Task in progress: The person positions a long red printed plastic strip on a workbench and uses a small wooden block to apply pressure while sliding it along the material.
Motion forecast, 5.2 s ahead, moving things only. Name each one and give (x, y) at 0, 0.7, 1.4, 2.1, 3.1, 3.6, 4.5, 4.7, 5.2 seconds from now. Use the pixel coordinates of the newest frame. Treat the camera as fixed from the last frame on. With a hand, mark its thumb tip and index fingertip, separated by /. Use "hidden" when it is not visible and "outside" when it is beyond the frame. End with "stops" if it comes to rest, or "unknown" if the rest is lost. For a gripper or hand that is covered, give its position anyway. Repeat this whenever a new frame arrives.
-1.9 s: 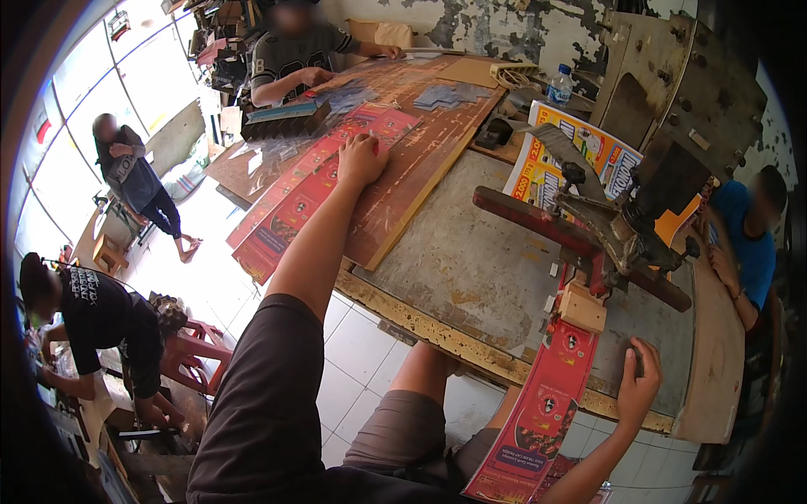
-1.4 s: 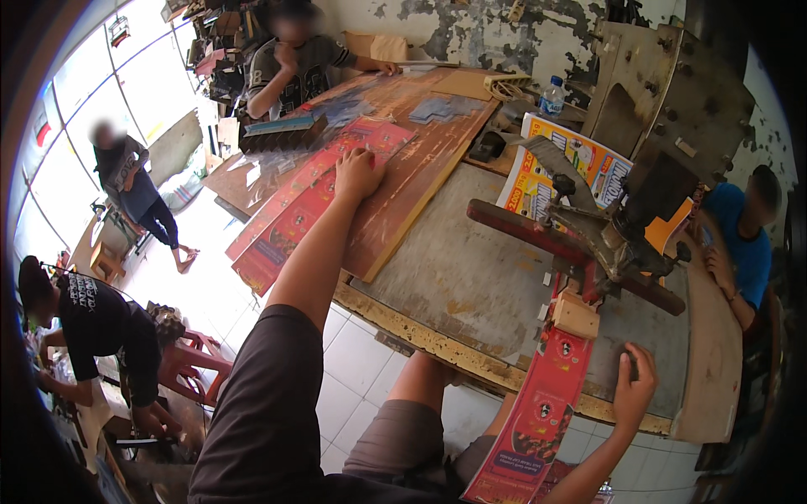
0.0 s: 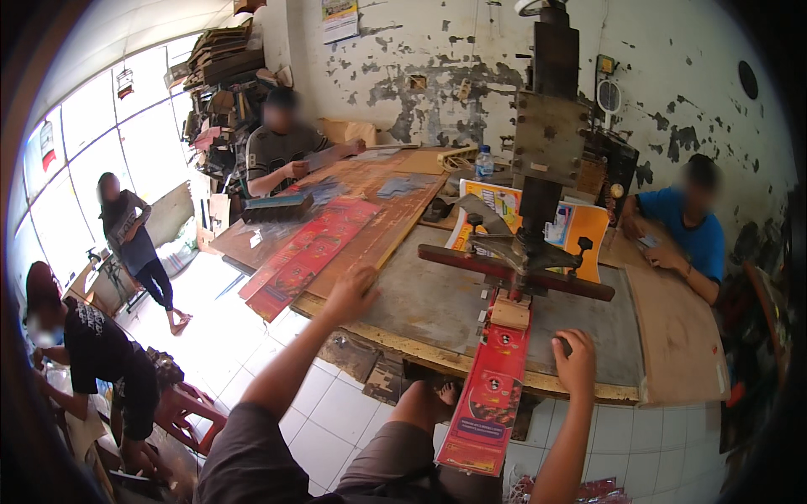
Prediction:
small wooden block: (511, 314) (511, 314) (511, 314) (511, 314) (514, 317) (657, 323) (679, 304) stops
left hand: (378, 292)/(378, 271) (409, 366)/(402, 340) (418, 370)/(397, 351) (417, 368)/(393, 352) (414, 369)/(392, 350) (408, 368)/(384, 350) (409, 369)/(385, 349) (408, 370)/(386, 348) (401, 370)/(386, 350)
right hand: (557, 342)/(561, 336) (568, 359)/(572, 346) (558, 403)/(572, 382) (558, 405)/(572, 385) (521, 337)/(529, 324) (658, 341)/(666, 332) (678, 326)/(686, 312) (681, 326)/(688, 313) (677, 326)/(681, 319)

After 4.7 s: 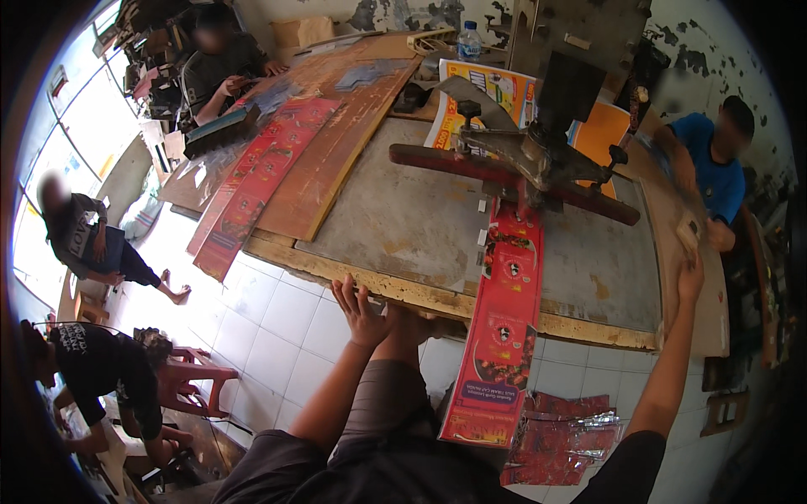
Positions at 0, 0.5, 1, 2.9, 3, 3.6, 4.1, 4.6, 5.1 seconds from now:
left hand: (390, 300)/(360, 282) (381, 303)/(360, 284) (389, 61)/(388, 56) (342, 279)/(314, 261) (343, 276)/(315, 261) (342, 280)/(312, 263) (338, 282)/(311, 263) (338, 297)/(311, 269) (454, 449)/(462, 387)
right hand: (687, 258)/(694, 246) (683, 258)/(686, 250) (685, 260)/(690, 251) (684, 275)/(687, 271) (686, 277)/(690, 273) (690, 279)/(692, 275) (692, 279)/(694, 275) (602, 337)/(610, 315) (483, 454)/(513, 388)

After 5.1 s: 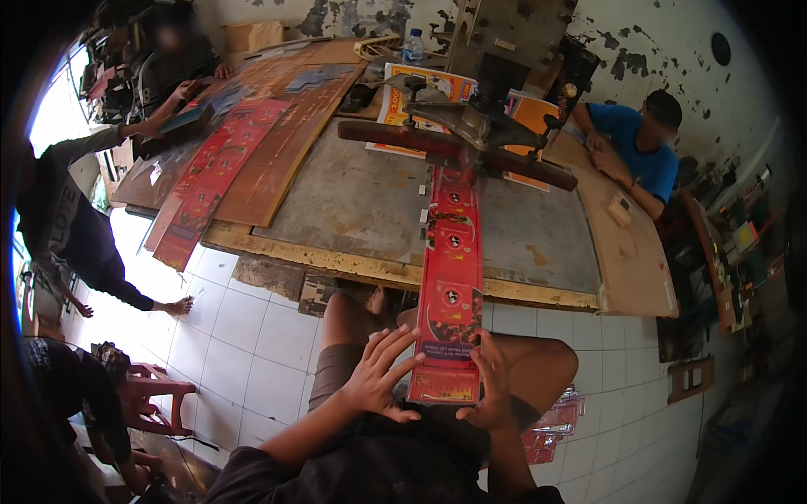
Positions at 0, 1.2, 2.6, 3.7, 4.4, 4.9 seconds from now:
long red printed plastic strip: (453, 282) (453, 257) (453, 260) (449, 260) stops
left hand: (424, 418)/(422, 352) (438, 341)/(432, 278) (439, 342)/(432, 278) unknown
right hand: (453, 416)/(471, 350) (455, 346)/(474, 285) (454, 345)/(475, 287) (442, 347)/(463, 287) (445, 346)/(465, 287) (587, 251)/(598, 235)

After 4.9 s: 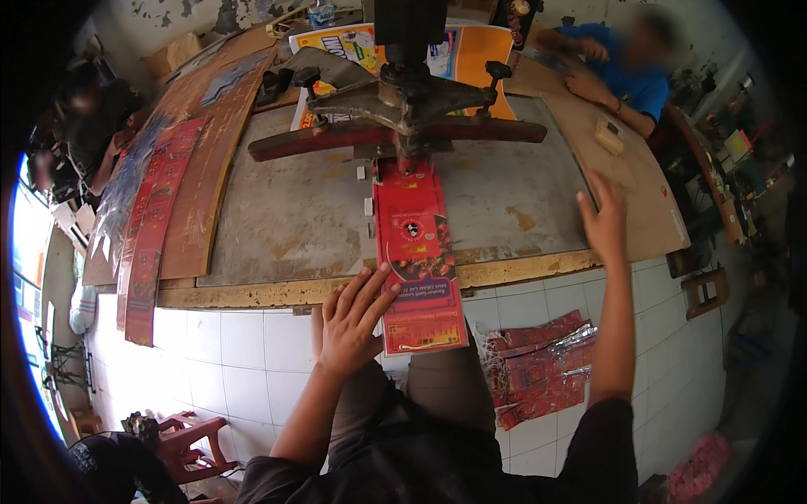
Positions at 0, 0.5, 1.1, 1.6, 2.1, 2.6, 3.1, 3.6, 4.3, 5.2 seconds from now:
small wooden block: (609, 135) (607, 133) (504, 259) (406, 193) stops
left hand: (390, 323)/(395, 284) (387, 305)/(392, 281) (389, 303)/(398, 272) (394, 301)/(400, 269) (393, 300)/(399, 272) (395, 302)/(399, 275) (388, 318)/(401, 276) (362, 216)/(368, 182) (371, 222)/(375, 185) (375, 221)/(377, 185)
right hand: (581, 195)/(590, 173) (602, 151)/(608, 132) (527, 300)/(520, 276) (421, 228)/(407, 206) (416, 216)/(401, 195) (414, 215)/(409, 191) (415, 215)/(416, 190) (445, 193)/(442, 171) (447, 203)/(444, 178) (451, 201)/(445, 172)

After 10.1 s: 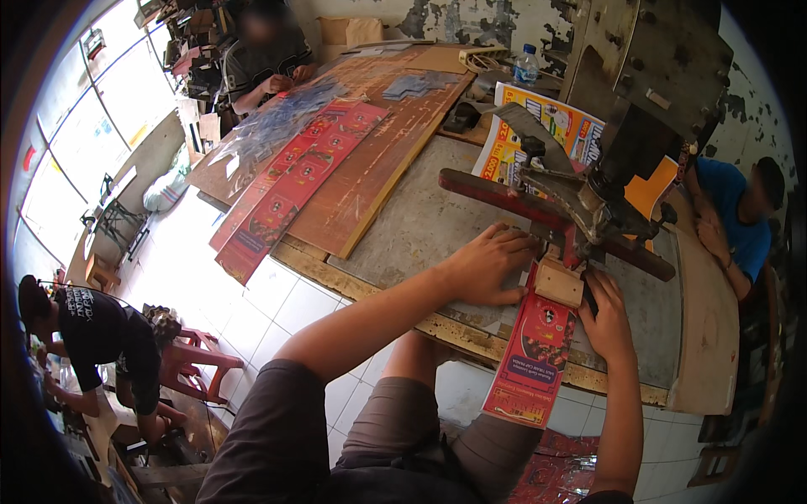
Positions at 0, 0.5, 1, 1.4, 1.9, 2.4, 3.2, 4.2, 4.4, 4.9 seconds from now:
small wooden block: (559, 283) (559, 283) (559, 283) (559, 283) (559, 283) (559, 283) (559, 283) (701, 317) (706, 301) (709, 302)
left hand: (522, 292)/(538, 249) (522, 291)/(536, 254) (522, 292)/(537, 257) (522, 292)/(535, 256) (521, 289)/(533, 258) (516, 290)/(531, 263) (508, 284)/(527, 258) (410, 332)/(394, 302) (411, 323)/(389, 301) (415, 317)/(386, 302)
right hand: (582, 301)/(590, 271) (582, 302)/(591, 270) (584, 302)/(591, 272) (580, 299)/(589, 272) (582, 300)/(590, 272) (580, 300)/(589, 273) (573, 304)/(582, 282) (700, 328)/(706, 325) (702, 311)/(710, 309) (701, 321)/(712, 309)

